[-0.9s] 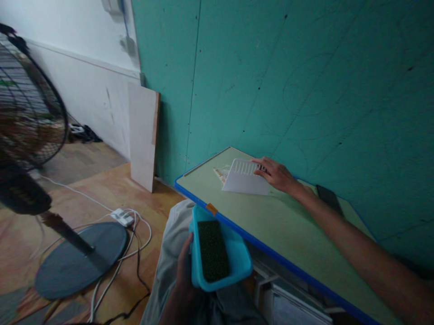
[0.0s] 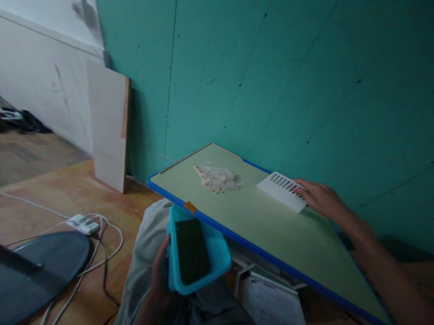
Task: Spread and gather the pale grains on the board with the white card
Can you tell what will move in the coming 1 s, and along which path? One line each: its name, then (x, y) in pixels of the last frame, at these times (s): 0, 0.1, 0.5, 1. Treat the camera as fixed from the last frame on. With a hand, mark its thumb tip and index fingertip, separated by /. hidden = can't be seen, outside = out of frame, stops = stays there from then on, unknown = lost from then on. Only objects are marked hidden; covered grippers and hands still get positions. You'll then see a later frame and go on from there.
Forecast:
white slotted card: (282, 191) (283, 189) (298, 172) (297, 179)
right hand: (296, 189)/(289, 185) (296, 186)/(291, 182) (307, 171)/(306, 169) (304, 173)/(302, 176)

